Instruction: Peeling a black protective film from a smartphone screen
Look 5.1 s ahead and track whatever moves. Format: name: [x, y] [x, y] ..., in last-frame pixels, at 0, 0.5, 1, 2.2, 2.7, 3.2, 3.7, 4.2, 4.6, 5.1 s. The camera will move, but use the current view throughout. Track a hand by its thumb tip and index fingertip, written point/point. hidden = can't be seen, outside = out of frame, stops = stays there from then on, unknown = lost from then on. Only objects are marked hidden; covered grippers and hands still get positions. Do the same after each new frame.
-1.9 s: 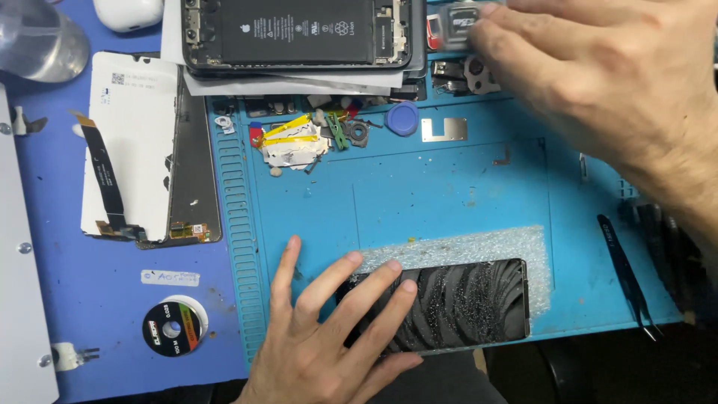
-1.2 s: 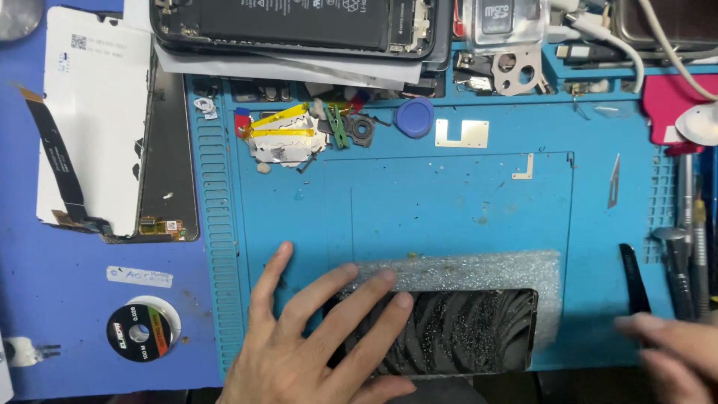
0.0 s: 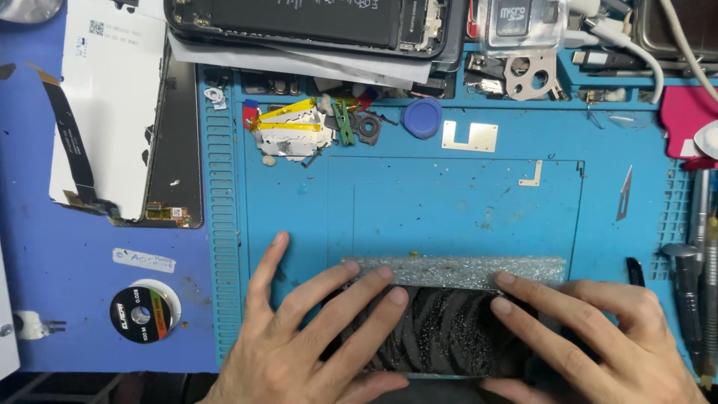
smartphone screen with black film: [433, 331] [435, 335] [430, 330] [411, 320] [415, 322] [419, 323] [419, 323] [420, 324] [429, 331] [430, 337]
left hand: [413, 378]/[404, 296] [411, 376]/[395, 289] [411, 380]/[403, 286] [396, 369]/[399, 278] [400, 374]/[400, 281] [408, 375]/[401, 281] [412, 375]/[404, 280] [412, 372]/[404, 280] [411, 386]/[396, 284] [415, 390]/[388, 286]
right hand: [486, 379]/[498, 298] [488, 380]/[495, 309] [485, 389]/[491, 290] [482, 268]/[495, 164] [502, 258]/[523, 156] [497, 241]/[487, 181] [491, 241]/[487, 176] [528, 274]/[526, 228] [491, 400]/[495, 320] [492, 387]/[495, 300]

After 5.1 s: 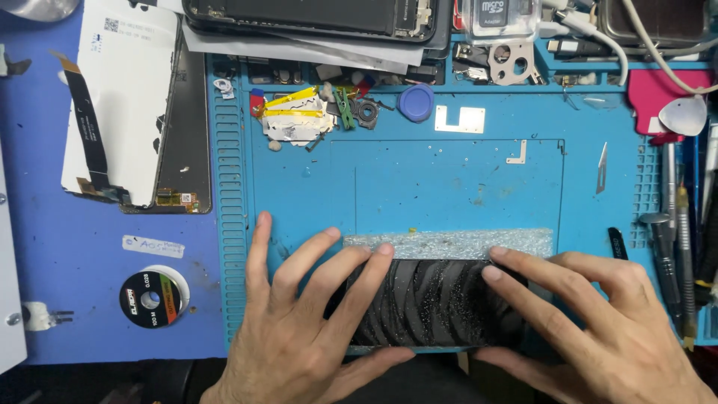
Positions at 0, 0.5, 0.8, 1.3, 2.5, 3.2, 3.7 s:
left hand: [417, 350]/[388, 252] [406, 343]/[384, 256] [420, 348]/[398, 261] [423, 345]/[405, 260] [421, 348]/[403, 260] [419, 344]/[401, 263] [410, 349]/[397, 277]
right hand: [489, 353]/[488, 265] [496, 349]/[502, 261] [501, 353]/[498, 264] [502, 356]/[504, 262] [513, 374]/[485, 337] [512, 398]/[470, 358] [508, 341]/[490, 307]

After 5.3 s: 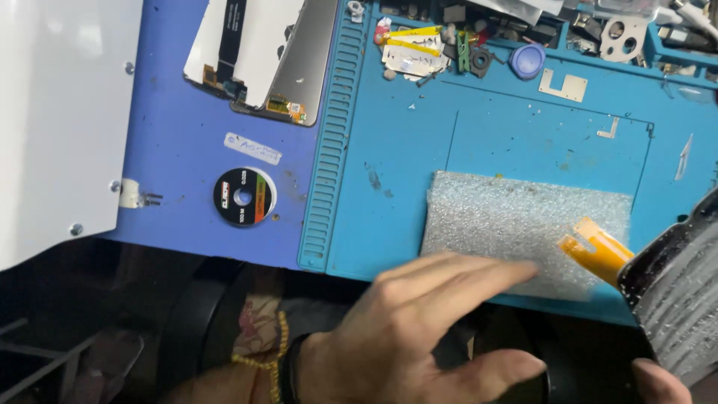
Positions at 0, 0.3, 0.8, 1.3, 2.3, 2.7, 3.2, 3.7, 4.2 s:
smartphone screen with black film: hidden [643, 296] [637, 344] [571, 307] [586, 253] [570, 244] [546, 264] [539, 286] [554, 250]
left hand: [527, 358]/[531, 286] [573, 311]/[561, 321] [557, 350]/[508, 371] [524, 288]/[537, 270] [624, 138]/[624, 163] [659, 139]/[616, 146] [637, 168]/[590, 169] [630, 200]/[616, 181] [635, 174]/[621, 164]

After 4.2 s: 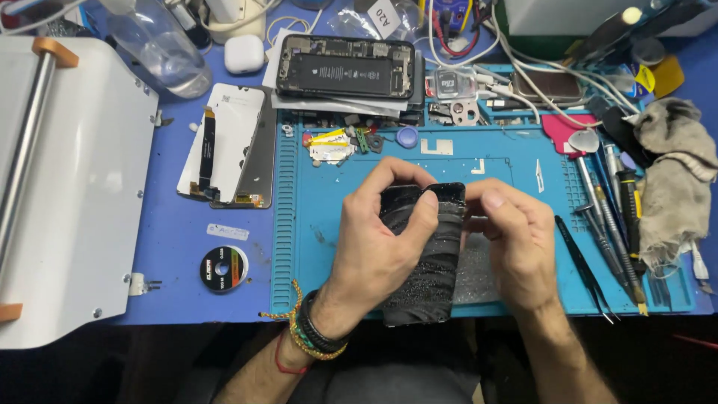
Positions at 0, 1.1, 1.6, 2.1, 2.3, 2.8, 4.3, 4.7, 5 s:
smartphone screen with black film: [424, 256] [417, 275] [417, 275] [412, 270] [414, 277] [412, 273] [420, 296] [420, 284] [420, 273]
left hand: [435, 196]/[431, 192] [427, 201]/[422, 207] [426, 200]/[420, 207] [419, 195]/[414, 202] [423, 199]/[415, 208] [423, 196]/[414, 205] [435, 218]/[424, 225] [434, 205]/[424, 212] [429, 191]/[422, 199]
right hand: [485, 196]/[452, 208] [475, 208]/[456, 230] [464, 205]/[471, 240] [460, 217]/[449, 228] [467, 208]/[463, 242] [456, 213]/[450, 229] [470, 239]/[451, 244] [476, 226]/[460, 247] [464, 219]/[446, 234]

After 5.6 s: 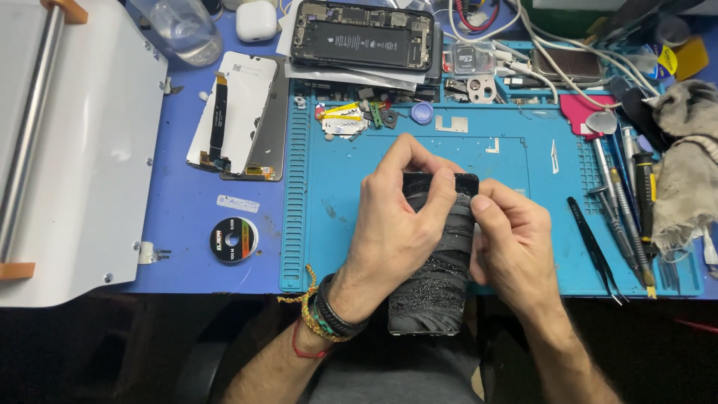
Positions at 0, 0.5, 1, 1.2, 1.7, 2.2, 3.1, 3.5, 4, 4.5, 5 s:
right hand: [475, 196]/[474, 226] [478, 198]/[462, 218] [478, 183]/[481, 224] [480, 202]/[451, 202] [482, 192]/[461, 207] [468, 190]/[446, 201] [476, 207]/[457, 228] [474, 204]/[459, 229] [480, 210]/[477, 249] [478, 216]/[479, 248] [484, 214]/[482, 257]

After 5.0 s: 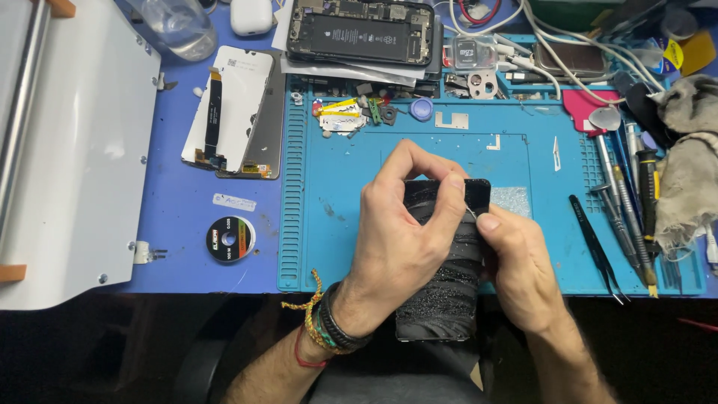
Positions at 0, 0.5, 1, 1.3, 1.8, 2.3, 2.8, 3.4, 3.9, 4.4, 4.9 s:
smartphone screen with black film: [441, 260] [439, 260] [438, 253] [445, 260] [457, 271] [452, 273] [455, 265] [454, 268] [454, 269] [454, 268] [458, 264]
left hand: [454, 175]/[447, 184] [449, 173]/[442, 188] [446, 169]/[441, 183] [452, 174]/[445, 189] [470, 182]/[461, 197] [464, 184]/[456, 197] [461, 190]/[456, 196] [462, 191]/[455, 198] [459, 189]/[453, 198] [455, 188]/[449, 198] [464, 174]/[465, 173]
right hand: [487, 213]/[483, 257] [481, 214]/[472, 250] [478, 206]/[464, 244] [485, 235]/[453, 245] [496, 242]/[462, 251] [489, 238]/[459, 252] [484, 220]/[450, 216] [481, 230]/[442, 206] [480, 230]/[442, 207] [477, 234]/[443, 224] [495, 212]/[461, 190]

